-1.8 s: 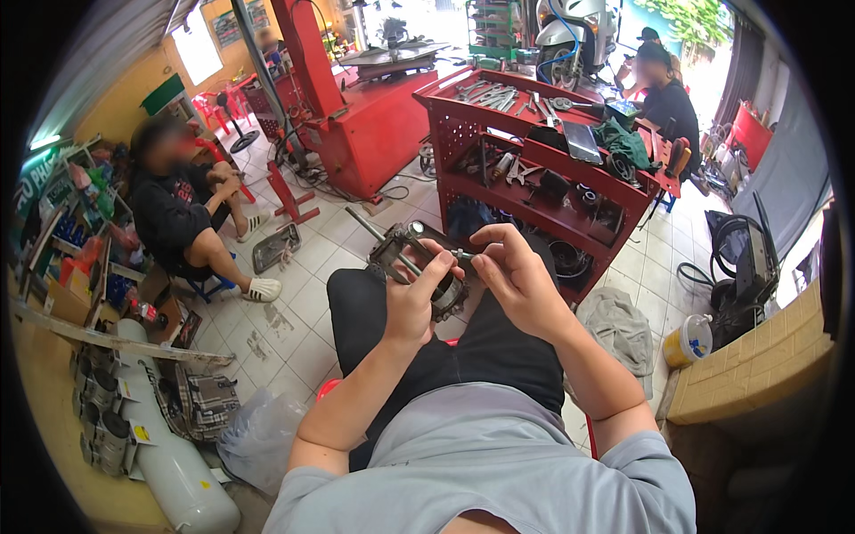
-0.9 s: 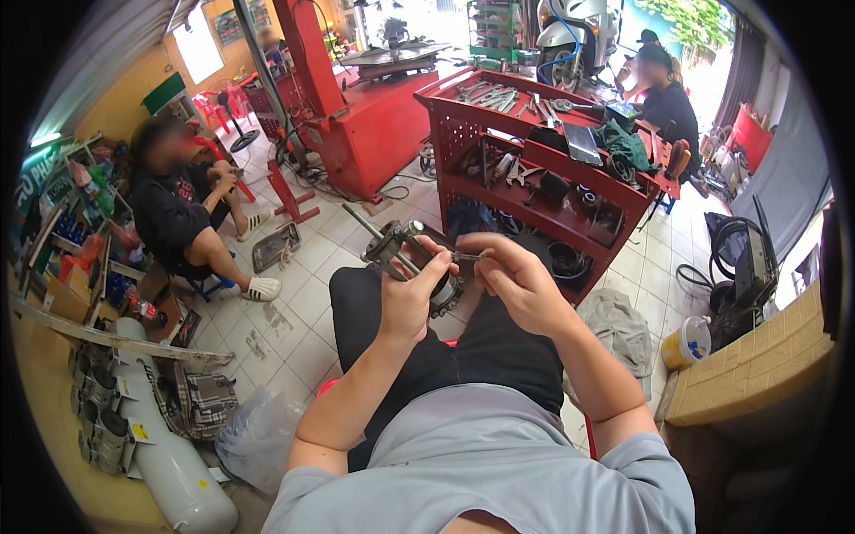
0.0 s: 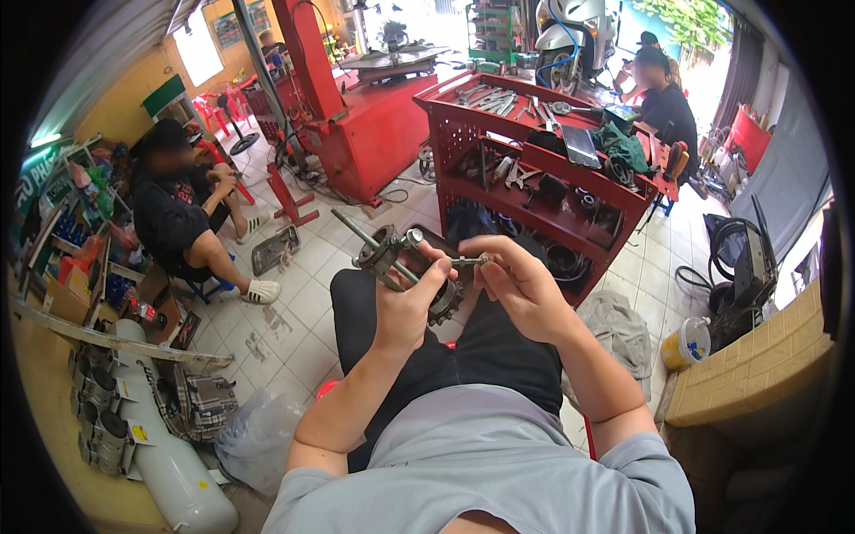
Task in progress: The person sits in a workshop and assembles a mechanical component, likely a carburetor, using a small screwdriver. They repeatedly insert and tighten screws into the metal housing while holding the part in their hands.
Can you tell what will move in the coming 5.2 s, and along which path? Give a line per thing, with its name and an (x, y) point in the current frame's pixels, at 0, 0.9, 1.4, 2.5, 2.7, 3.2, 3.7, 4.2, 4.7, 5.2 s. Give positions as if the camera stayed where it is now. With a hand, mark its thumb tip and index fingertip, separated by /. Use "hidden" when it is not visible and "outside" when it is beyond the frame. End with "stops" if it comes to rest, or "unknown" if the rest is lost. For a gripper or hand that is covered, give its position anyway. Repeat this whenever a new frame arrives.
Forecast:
cylindrical metal housing with shaft and gear: (407, 271) (407, 273) (407, 272) (408, 270) (410, 272) (418, 273) (422, 277) (430, 276) (433, 267) (448, 261)
small silver bolt: (470, 262) (470, 264) (470, 262) (472, 264) (471, 265) (484, 249) hidden hidden hidden hidden
left hand: (443, 262)/(431, 250) (443, 263)/(432, 252) (442, 264)/(432, 251) (442, 263)/(432, 252) (443, 264)/(435, 252) (404, 252)/(432, 259) (403, 255)/(435, 264) (417, 257)/(450, 261) (428, 265)/(452, 249) (463, 264)/(464, 243)
right hand: (487, 272)/(468, 265) (491, 280)/(475, 284) (489, 274)/(473, 271) (489, 274)/(474, 264) (489, 271)/(475, 249) (499, 249)/(488, 245) (471, 283)/(468, 267) (473, 283)/(465, 267) (455, 258)/(449, 262) (473, 246)/(467, 255)

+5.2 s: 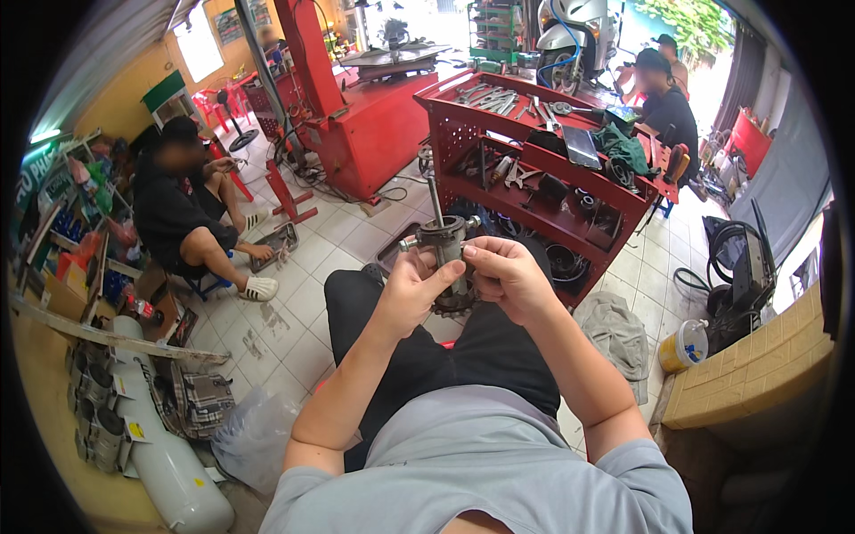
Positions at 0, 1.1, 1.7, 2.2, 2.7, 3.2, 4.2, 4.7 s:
right hand: (472, 246)/(465, 256) (471, 249)/(470, 257) (473, 250)/(473, 263) (474, 252)/(472, 258) (488, 254)/(482, 231) (478, 268)/(477, 250) (476, 268)/(494, 268) (486, 273)/(482, 254)

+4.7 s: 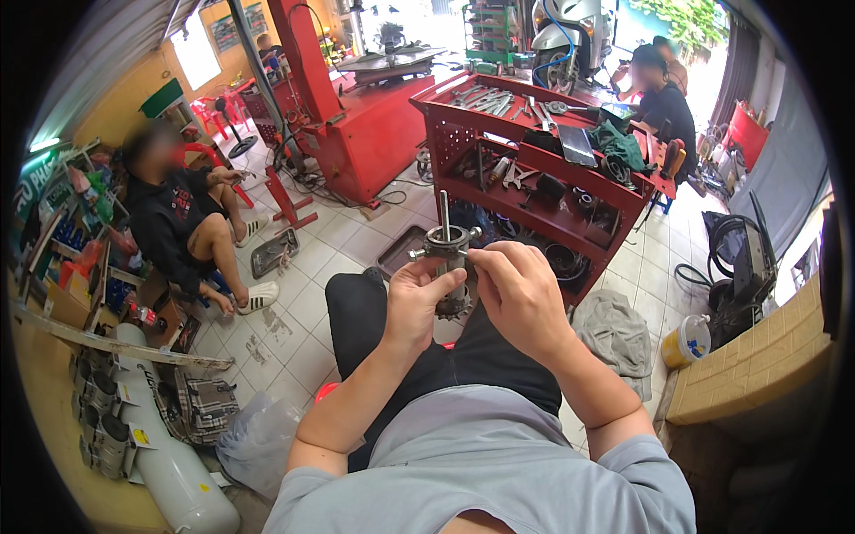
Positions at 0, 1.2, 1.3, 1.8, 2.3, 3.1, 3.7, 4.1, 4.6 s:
cylindrical metal housing with shaft and gear: (449, 267) (457, 271) (457, 271) (452, 270) (455, 271) (451, 266) (404, 275) (396, 274) (425, 280)
small silver bolt: (468, 254) hidden hidden (471, 262) hidden hidden (486, 373) (480, 336) (469, 269)
left hand: (462, 273)/(459, 250) (470, 281)/(466, 257) (469, 280)/(467, 257) (459, 270)/(458, 247) (462, 274)/(459, 251) (465, 280)/(463, 255) (401, 268)/(400, 255) (395, 269)/(394, 255) (429, 285)/(425, 261)
right hand: (483, 273)/(478, 254) (476, 264)/(505, 283) (477, 264)/(501, 277) (488, 277)/(482, 259) (482, 276)/(481, 256) (473, 271)/(498, 287) (481, 294)/(482, 283) (498, 379)/(493, 377) (470, 286)/(456, 279)

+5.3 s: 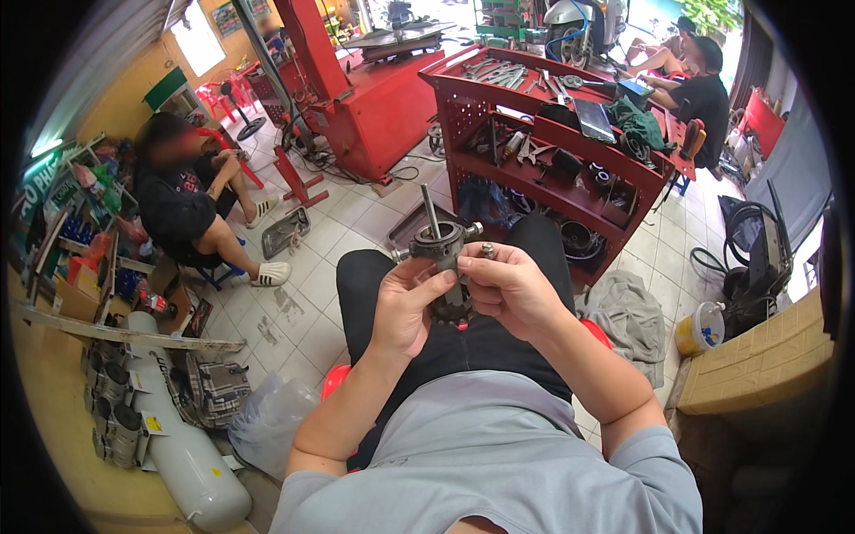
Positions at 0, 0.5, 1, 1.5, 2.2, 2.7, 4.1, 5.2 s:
cylindrical metal housing with shaft and gear: (445, 267) (446, 268) (448, 265) (446, 266) (442, 262) (440, 261) (424, 222) (423, 222)
small silver bolt: (486, 251) (486, 251) (481, 245) (465, 254) (464, 256) (462, 260) (466, 246) (464, 253)
left hand: (449, 277)/(446, 247) (451, 277)/(447, 252) (452, 272)/(447, 245) (455, 273)/(450, 245) (459, 274)/(452, 247) (456, 273)/(449, 250) (446, 246)/(415, 205) (445, 248)/(427, 213)
right hand: (466, 257)/(468, 265) (470, 253)/(477, 266) (479, 248)/(480, 235) (477, 268)/(471, 241) (468, 266)/(493, 271) (470, 275)/(488, 261) (476, 266)/(493, 258) (473, 274)/(494, 272)

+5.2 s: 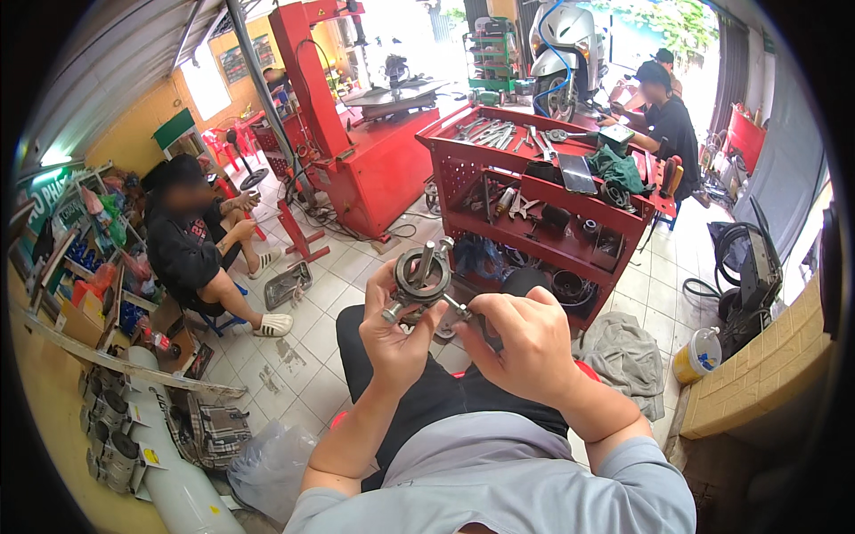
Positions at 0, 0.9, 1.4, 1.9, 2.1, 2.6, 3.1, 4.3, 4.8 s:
cylindrical metal housing with shaft and gear: (422, 282) (416, 293) stops
small silver bolt: (457, 307) (449, 316) (457, 321) stops
left hand: (442, 303)/(426, 274) (436, 316)/(428, 295) (435, 315)/(422, 298) (437, 315)/(423, 298) (431, 320)/(414, 308) (432, 320)/(404, 311) (435, 321)/(406, 311) (434, 323)/(408, 314) (439, 319)/(412, 292)
right hand: (465, 325)/(483, 322) (462, 331)/(474, 330) (462, 331)/(480, 338) (460, 341)/(473, 336) stops

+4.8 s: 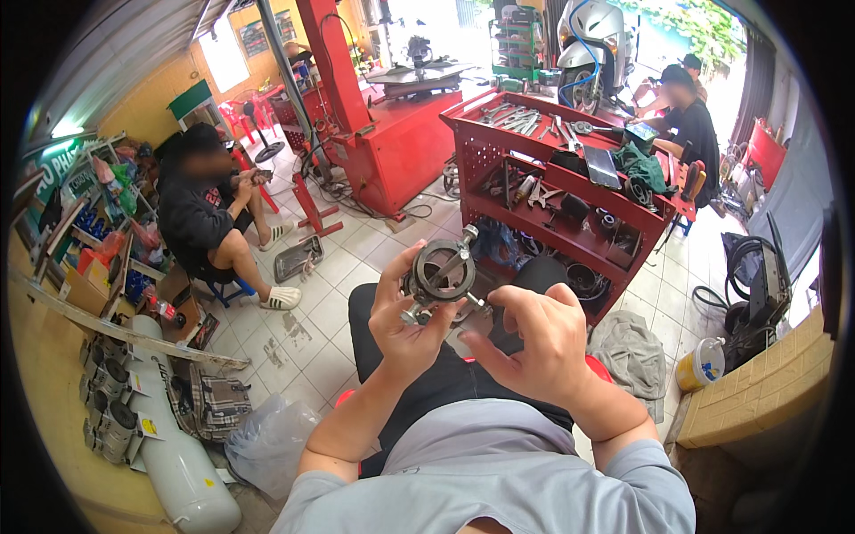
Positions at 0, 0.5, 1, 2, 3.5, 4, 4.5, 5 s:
left hand: (459, 300)/(437, 269) (456, 304)/(432, 292) (458, 304)/(441, 290) (459, 305)/(447, 292) (460, 306)/(441, 288) (466, 304)/(454, 281) (463, 303)/(451, 283) (464, 304)/(452, 288)

